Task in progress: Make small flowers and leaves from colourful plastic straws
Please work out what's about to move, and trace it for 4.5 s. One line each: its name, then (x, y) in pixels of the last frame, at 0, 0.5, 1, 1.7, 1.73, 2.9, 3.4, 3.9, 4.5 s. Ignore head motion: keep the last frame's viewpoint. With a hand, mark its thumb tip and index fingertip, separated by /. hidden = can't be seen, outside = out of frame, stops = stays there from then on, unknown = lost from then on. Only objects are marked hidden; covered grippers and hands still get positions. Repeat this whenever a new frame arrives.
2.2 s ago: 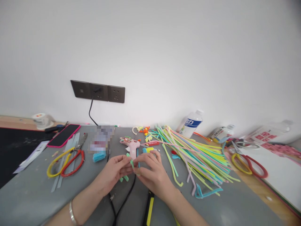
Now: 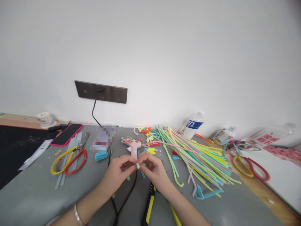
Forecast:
left hand: (139, 166)/(138, 166) (136, 160)/(135, 161) (134, 158)/(134, 160) (136, 163)/(137, 164) (136, 163)/(137, 164) (136, 163)/(135, 162) (139, 168)/(137, 171) (137, 163)/(137, 164) (133, 162)/(135, 166)

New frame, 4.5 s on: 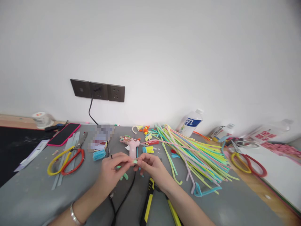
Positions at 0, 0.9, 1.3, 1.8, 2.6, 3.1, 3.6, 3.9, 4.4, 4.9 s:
short folded mint green pipe cleaner: (135, 161) (136, 160) (135, 161) (136, 161) (136, 170) (135, 164) (137, 168) (135, 163) stops
left hand: (131, 161)/(133, 165) (135, 162)/(136, 163) (137, 164)/(136, 172) (137, 163)/(135, 172) (137, 171)/(136, 184) (137, 165)/(134, 179) (136, 170)/(133, 183) (134, 166)/(131, 177) (136, 165)/(135, 175) (135, 164)/(135, 174)
right hand: (136, 161)/(137, 165) (138, 161)/(141, 163) (137, 162)/(139, 164) (136, 163)/(139, 160) (136, 168)/(136, 170) (136, 161)/(137, 164) (138, 165)/(139, 168) (136, 161)/(139, 164) stops

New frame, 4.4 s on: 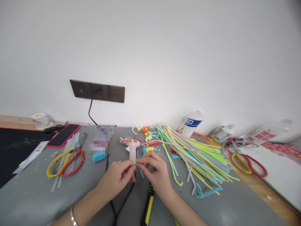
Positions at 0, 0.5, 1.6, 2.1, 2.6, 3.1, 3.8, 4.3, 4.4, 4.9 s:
short folded mint green pipe cleaner: (135, 163) (134, 162) (132, 161) (132, 161) (133, 161) (135, 163) (135, 163) (134, 159) (133, 158) (129, 174)
left hand: (136, 166)/(135, 176) (135, 166)/(135, 176) (134, 164)/(135, 173) (133, 163)/(133, 175) (133, 162)/(130, 176) (136, 164)/(137, 170) (134, 162)/(133, 165) (129, 159)/(131, 158) (128, 158)/(131, 158) (125, 170)/(129, 171)
right hand: (138, 163)/(135, 163) (138, 163)/(135, 162) (138, 165)/(132, 163) (136, 167)/(131, 162) (137, 166)/(132, 162) (137, 164)/(135, 163) (139, 160)/(139, 163) (156, 146)/(151, 144) (162, 142)/(157, 142) (168, 142)/(166, 139)

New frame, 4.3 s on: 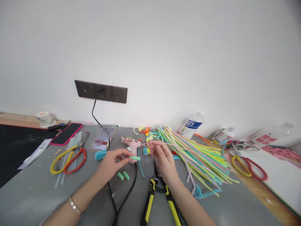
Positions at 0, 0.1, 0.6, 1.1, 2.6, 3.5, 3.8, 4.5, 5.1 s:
short folded mint green pipe cleaner: (135, 158) (134, 157) (129, 173) (130, 171) (130, 171) (133, 162) (136, 164) (135, 164) (136, 161)
long mint green pipe cleaner: (175, 168) (175, 168) (175, 168) (173, 162) (173, 155) (159, 154) (155, 158) stops
left hand: (130, 158)/(133, 157) (129, 157)/(132, 157) (126, 168)/(130, 170) (126, 156)/(132, 144) (125, 164)/(124, 163) (126, 163)/(129, 164) (133, 164)/(133, 165) (135, 165)/(134, 167) (133, 162)/(132, 165)
right hand: (157, 146)/(152, 144) (162, 142)/(157, 142) (169, 142)/(167, 140) (169, 145)/(169, 150) (172, 138)/(173, 151) (149, 153)/(148, 154) (144, 158)/(145, 159) (139, 161)/(144, 164) (141, 158)/(143, 162)

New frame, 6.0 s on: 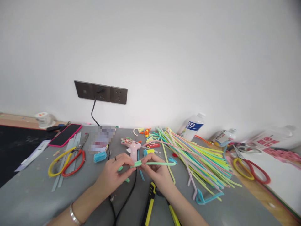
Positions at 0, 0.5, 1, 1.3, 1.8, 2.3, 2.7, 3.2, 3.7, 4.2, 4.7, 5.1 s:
short folded mint green pipe cleaner: (138, 164) (138, 164) (138, 164) (138, 165) (129, 164) (127, 175) stops
long mint green pipe cleaner: (156, 163) (156, 163) (156, 163) (157, 169) (156, 166) (151, 170) (150, 173) (147, 178) (150, 170) (144, 177) (148, 168) (144, 172)
left hand: (132, 166)/(133, 168) (133, 166)/(133, 169) (132, 167)/(135, 171) (133, 168)/(136, 173) (128, 164)/(130, 166) (133, 167)/(133, 171) (137, 170)/(133, 175) (138, 161)/(134, 168) (138, 164)/(134, 172) (136, 158)/(132, 167) (140, 169)/(135, 178) (144, 183)/(135, 187)
right hand: (141, 164)/(143, 165) (142, 162)/(143, 164) (143, 161)/(142, 164) (144, 164)/(144, 167) (147, 161)/(145, 164) (140, 167)/(139, 170) (139, 169)/(137, 172) (139, 169)/(139, 175) (142, 168)/(139, 171) (136, 175)/(136, 170) (141, 171)/(137, 171) (143, 173)/(139, 177)

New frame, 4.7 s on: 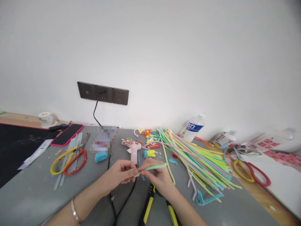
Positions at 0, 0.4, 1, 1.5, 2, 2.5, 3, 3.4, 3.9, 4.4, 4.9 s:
long mint green pipe cleaner: (149, 168) (145, 171) (144, 177) (141, 174) (141, 170) (139, 168) (138, 166) (136, 163) (138, 165) (138, 166) (140, 167)
left hand: (141, 169)/(135, 178) (144, 183)/(136, 187) (143, 188)/(140, 191) (144, 177)/(139, 183) (139, 163)/(134, 171) (137, 160)/(134, 166) (138, 162)/(136, 166) (136, 160)/(133, 163) (137, 167)/(137, 166) (135, 166)/(137, 167) (138, 170)/(139, 173)
right hand: (141, 170)/(138, 171) (144, 172)/(140, 176) (140, 186)/(140, 184) (140, 173)/(140, 174) (141, 169)/(136, 167) (141, 169)/(134, 166) (140, 165)/(138, 169) (140, 168)/(134, 168) (141, 163)/(137, 168) (140, 164)/(140, 172) (136, 166)/(140, 173)

